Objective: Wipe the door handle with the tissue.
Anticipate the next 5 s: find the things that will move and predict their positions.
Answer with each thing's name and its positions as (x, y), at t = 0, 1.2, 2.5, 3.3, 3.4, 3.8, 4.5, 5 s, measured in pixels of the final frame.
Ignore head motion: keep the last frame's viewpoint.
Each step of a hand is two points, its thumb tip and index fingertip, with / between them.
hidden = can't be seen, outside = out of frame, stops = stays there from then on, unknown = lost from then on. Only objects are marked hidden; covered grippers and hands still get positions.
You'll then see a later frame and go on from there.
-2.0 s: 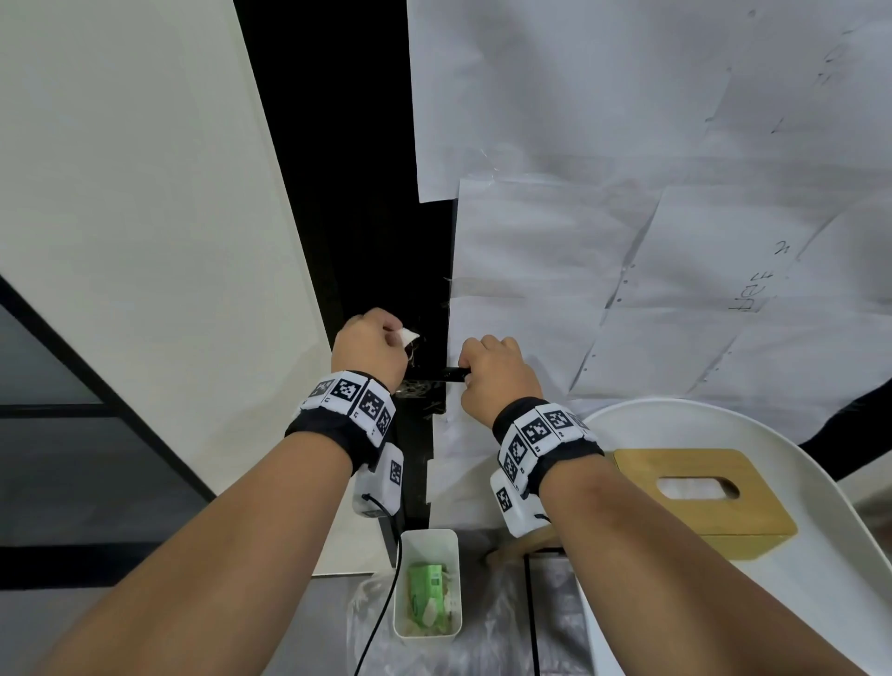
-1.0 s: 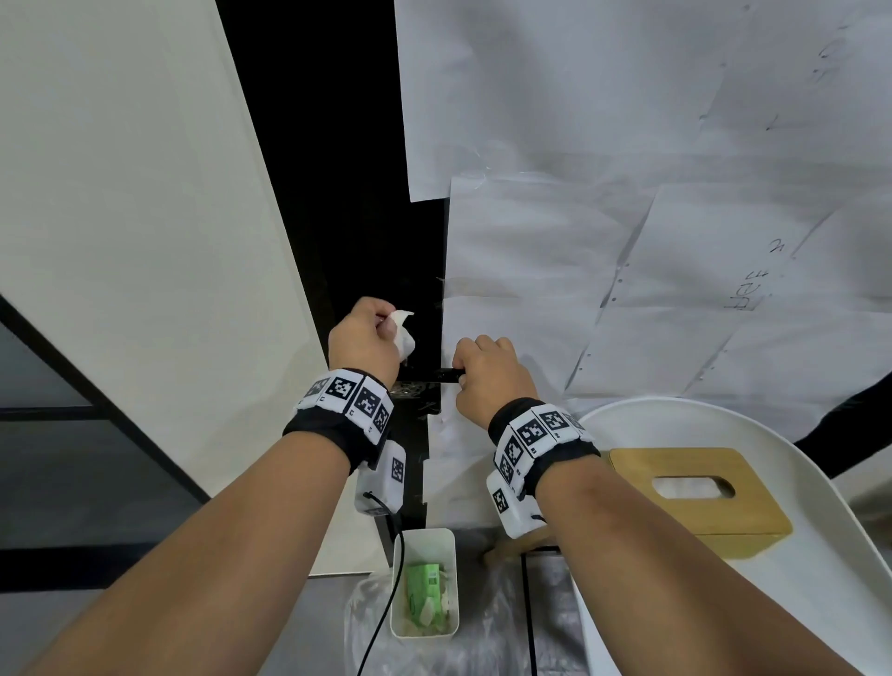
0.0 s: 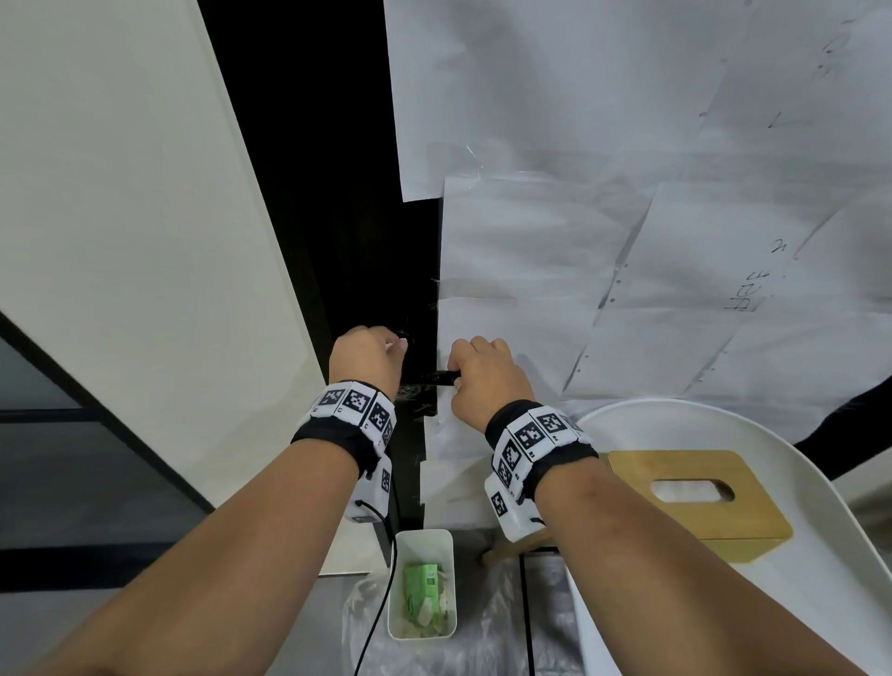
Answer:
white tissue: (396, 342) hidden (382, 348) (383, 338) (395, 345) (406, 359) (393, 358) (383, 357)
left hand: (401, 332)/(393, 337) (378, 340)/(381, 345) (365, 346)/(373, 341) (359, 343)/(376, 329) (367, 339)/(384, 332) (385, 351)/(401, 337) (387, 372)/(402, 366) (365, 364)/(382, 350)

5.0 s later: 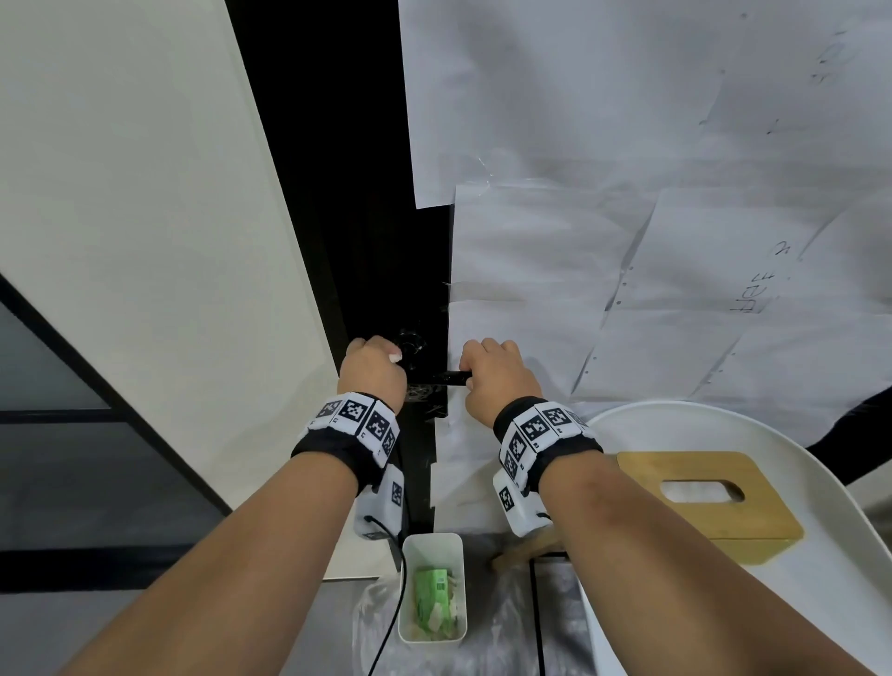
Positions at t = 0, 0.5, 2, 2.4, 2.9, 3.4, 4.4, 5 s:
white tissue: (396, 358) (396, 379) (401, 361) (383, 382) (396, 359) (395, 343) (412, 379) (426, 347)
left hand: (379, 365)/(395, 351) (391, 368)/(393, 370) (387, 361)/(390, 365) (379, 373)/(375, 384) (391, 345)/(386, 349) (386, 341)/(393, 337) (408, 367)/(416, 367) (415, 349)/(420, 347)
right hand: (480, 383)/(465, 371) (480, 384)/(465, 372) (485, 384)/(466, 373) (483, 383)/(465, 372) (481, 384)/(465, 372) (482, 384)/(466, 371) (482, 382)/(466, 371) (428, 359)/(427, 344)

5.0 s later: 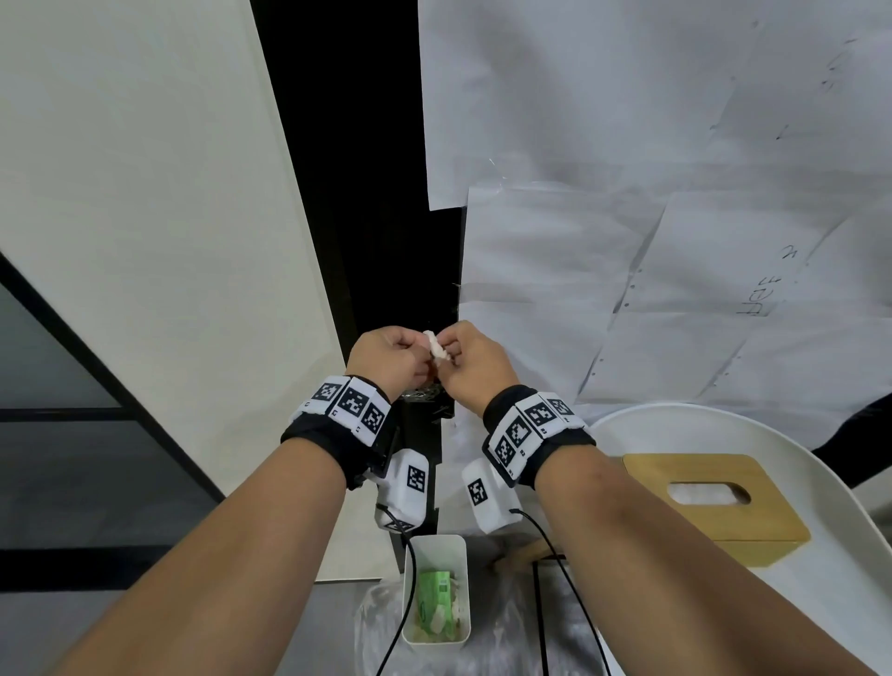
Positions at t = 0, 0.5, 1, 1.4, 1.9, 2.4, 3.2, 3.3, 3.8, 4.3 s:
white tissue: (436, 347) (434, 368) (472, 371) (481, 374) (456, 374) (444, 373) (443, 348) (438, 356) (466, 373) (486, 372)
left hand: (425, 349)/(430, 347) (419, 365)/(413, 351) stops
right hand: (438, 360)/(437, 344) (450, 369)/(436, 368) (492, 371)/(472, 367) (503, 384)/(489, 378) (490, 394)/(468, 381) (473, 386)/(450, 370) (465, 352)/(447, 344) (461, 356)/(443, 350) (483, 375)/(472, 372) (502, 382)/(490, 374)

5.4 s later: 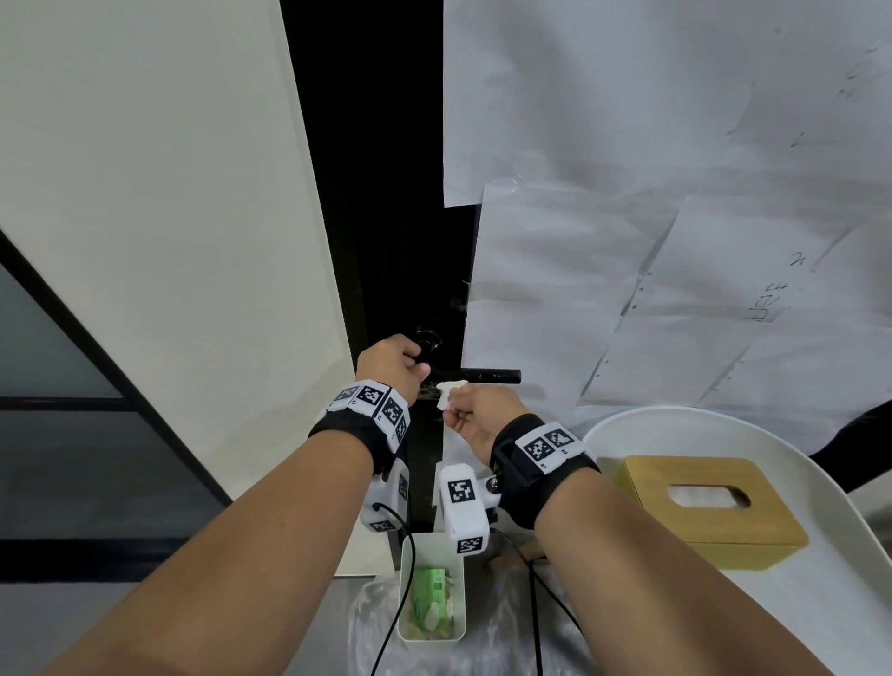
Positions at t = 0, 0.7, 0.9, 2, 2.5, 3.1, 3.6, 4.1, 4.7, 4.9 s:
white tissue: (449, 393) (446, 369) (484, 372) (429, 366) (434, 355) (433, 350) (433, 347) (433, 344) (427, 339) (427, 338)
left hand: (422, 363)/(416, 349) (424, 361)/(418, 346) (422, 363)/(420, 344) (422, 359)/(421, 361) (431, 345)/(418, 357) (430, 345)/(424, 353) (434, 342)/(427, 341) (426, 331)/(416, 343) stops
right hand: (450, 401)/(450, 392) (469, 386)/(451, 365) (509, 380)/(491, 370) (489, 389)/(472, 370) stops

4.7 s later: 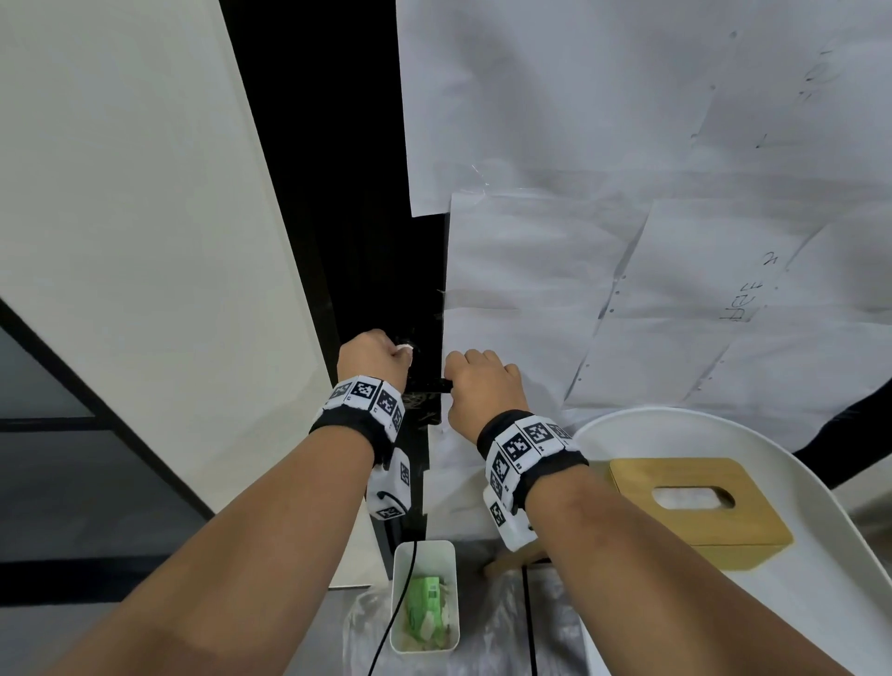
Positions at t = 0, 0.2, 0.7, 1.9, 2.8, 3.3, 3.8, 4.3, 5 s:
white tissue: (404, 348) (404, 348) (418, 352) (404, 358) (402, 377) (397, 380) (412, 379) (415, 371) (411, 380)
left hand: (407, 342)/(393, 363) (407, 344)/(394, 360) (417, 345)/(407, 349) (407, 356)/(391, 362) (396, 367)/(393, 369) (381, 374)/(392, 371) (398, 371)/(409, 365) (398, 366)/(406, 360) (398, 375)/(399, 357)
right hand: (467, 396)/(452, 376) (470, 398)/(451, 377) (469, 397)/(452, 374) (465, 397)/(450, 374) (469, 397)/(449, 373) (470, 396)/(450, 374) (470, 396)/(450, 373) (472, 396)/(451, 374) (421, 379)/(412, 357)

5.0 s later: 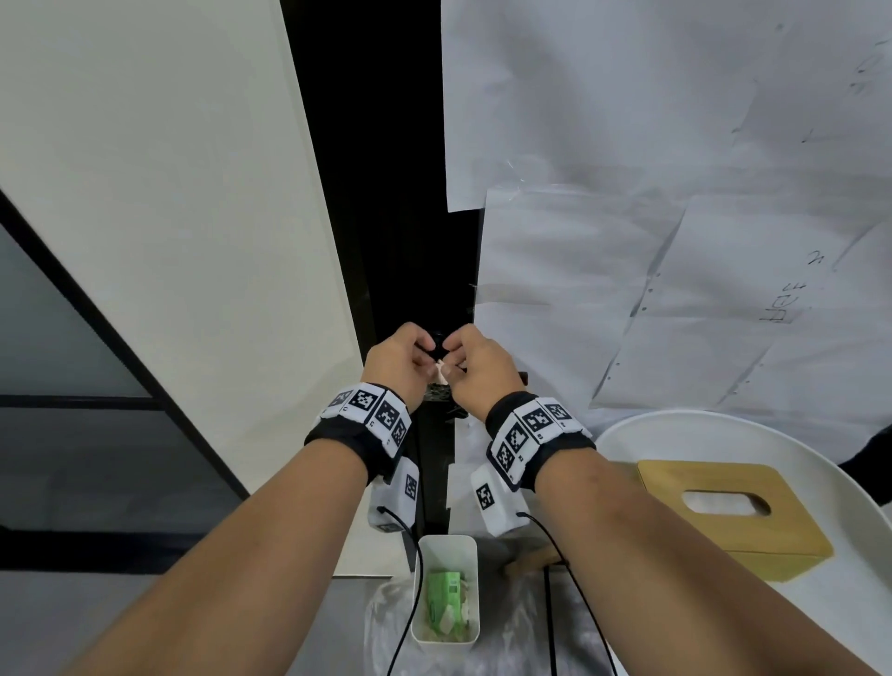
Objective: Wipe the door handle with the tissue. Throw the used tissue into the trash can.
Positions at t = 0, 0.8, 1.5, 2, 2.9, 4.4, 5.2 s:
white tissue: (442, 371) (435, 366) (468, 372) (436, 373) hidden (477, 377) (476, 434)
left hand: (429, 366)/(431, 348) (423, 375)/(427, 365) (429, 375)/(428, 363) (427, 373)/(428, 362) (437, 370)/(438, 362) (468, 377)/(465, 365) (461, 433)/(458, 431)
right hand: (452, 371)/(443, 348) (446, 362)/(433, 361) (490, 381)/(471, 370) (460, 393)/(444, 381) (523, 396)/(513, 382) (489, 389)/(482, 375) (483, 441)/(475, 430)

